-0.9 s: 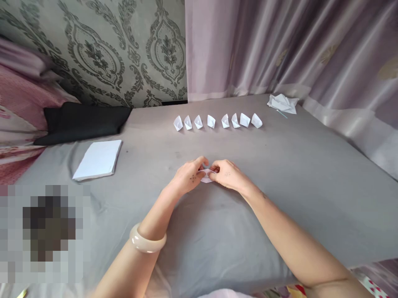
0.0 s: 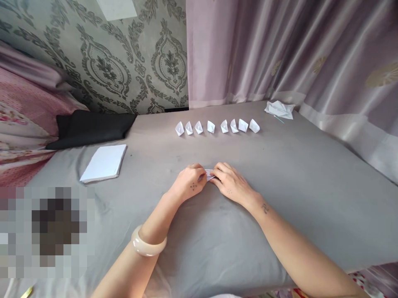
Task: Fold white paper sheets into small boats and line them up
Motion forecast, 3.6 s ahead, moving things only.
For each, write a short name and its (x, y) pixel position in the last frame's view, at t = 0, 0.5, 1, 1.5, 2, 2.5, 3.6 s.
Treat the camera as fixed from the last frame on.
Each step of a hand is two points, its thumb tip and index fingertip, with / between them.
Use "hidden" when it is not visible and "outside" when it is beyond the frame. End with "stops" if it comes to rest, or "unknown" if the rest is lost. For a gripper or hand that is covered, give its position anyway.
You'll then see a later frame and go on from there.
small white paper boat: (210, 175) (209, 175) (205, 180) (207, 179) (199, 171) (197, 171) (168, 128)
left hand: (205, 174)/(206, 180) (205, 176)/(207, 179) (202, 176)/(205, 181) (206, 178)/(207, 178) (196, 162)/(199, 164) (192, 162)/(196, 164) (156, 149)/(155, 148)
right hand: (211, 178)/(211, 179) (211, 180)/(211, 179) (212, 184)/(211, 185) (211, 184)/(212, 187) (207, 181)/(203, 173) (204, 182)/(201, 183) (169, 135)/(168, 136)

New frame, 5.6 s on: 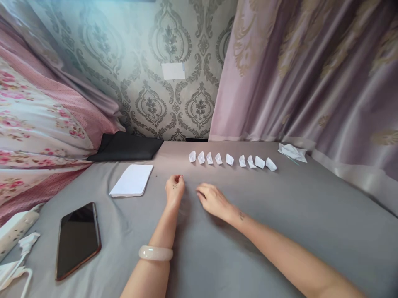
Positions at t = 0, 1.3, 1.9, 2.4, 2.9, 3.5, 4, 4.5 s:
white paper sheet: (132, 180) hidden (137, 179) (137, 177) (135, 177) (134, 176) (207, 194) (222, 211)
right hand: (199, 193)/(195, 192) (220, 244)/(213, 233) (219, 243)/(212, 232) (220, 240)/(211, 230) (220, 240)/(211, 230) (220, 240)/(211, 230) (237, 209)/(219, 207) (234, 208)/(232, 210)

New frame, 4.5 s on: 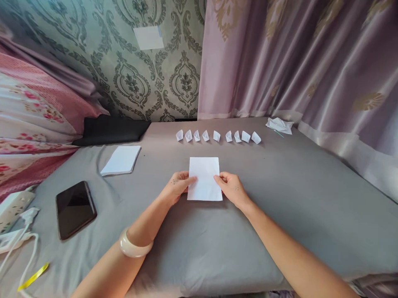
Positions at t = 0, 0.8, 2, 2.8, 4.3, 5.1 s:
left hand: (199, 174)/(201, 177) (179, 182)/(191, 177) (193, 176)/(189, 182) (201, 180)/(201, 183) (196, 181)/(206, 174) (195, 183)/(203, 175)
right hand: (214, 176)/(214, 178) (220, 182)/(211, 178) (215, 174)/(220, 181) (214, 180)/(214, 182) (210, 173)/(209, 178) (215, 183)/(204, 177)

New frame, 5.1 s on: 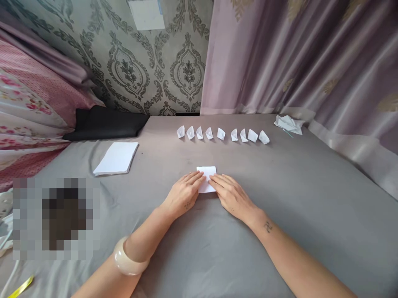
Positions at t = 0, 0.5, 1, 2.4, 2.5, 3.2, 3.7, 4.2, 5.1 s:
left hand: (198, 188)/(206, 178) (195, 188)/(203, 174) (195, 191)/(204, 176) (199, 176)/(198, 184) stops
right hand: (220, 188)/(207, 181) (219, 188)/(207, 184) (217, 194)/(207, 176) (213, 175)/(217, 184) stops

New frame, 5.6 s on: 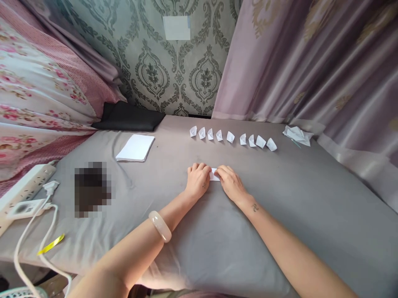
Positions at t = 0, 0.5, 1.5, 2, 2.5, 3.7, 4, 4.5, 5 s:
white paper sheet: (214, 174) (214, 175) (216, 175) (215, 175) (213, 180) (202, 162) (202, 164) (203, 172) (201, 169)
left hand: (207, 173)/(211, 173) (205, 175)/(211, 173) (210, 176)/(211, 175) (201, 178)/(207, 169) (203, 170)/(206, 168) (195, 162)/(196, 159) (200, 166)/(198, 163) (194, 167)/(194, 160) (196, 182)/(201, 182)
right hand: (220, 176)/(214, 177) (212, 189)/(209, 176) (221, 189)/(219, 178) (226, 179)/(225, 175) (221, 177)/(218, 174) (355, 157)/(388, 144) (215, 175)/(204, 170) (211, 181)/(203, 180) (212, 178)/(208, 178)

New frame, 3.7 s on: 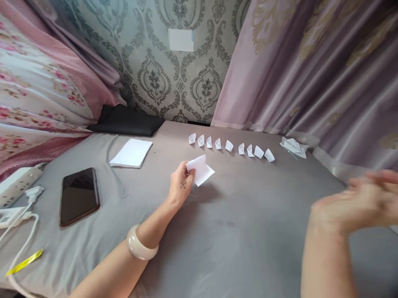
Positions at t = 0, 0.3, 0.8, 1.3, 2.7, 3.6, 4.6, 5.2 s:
white paper sheet: (200, 171) (200, 173) (200, 181) (199, 178) stops
left hand: (193, 171)/(193, 168) (198, 175)/(196, 171) (192, 176)/(192, 168) (193, 192)/(199, 191) (195, 184)/(195, 189) (191, 185)/(192, 186) (194, 184)/(194, 187) (193, 186)/(201, 183)
right hand: (355, 174)/(388, 164) (213, 185)/(202, 180) (209, 191)/(200, 189) (210, 188)/(205, 187) (210, 181)/(211, 187) stops

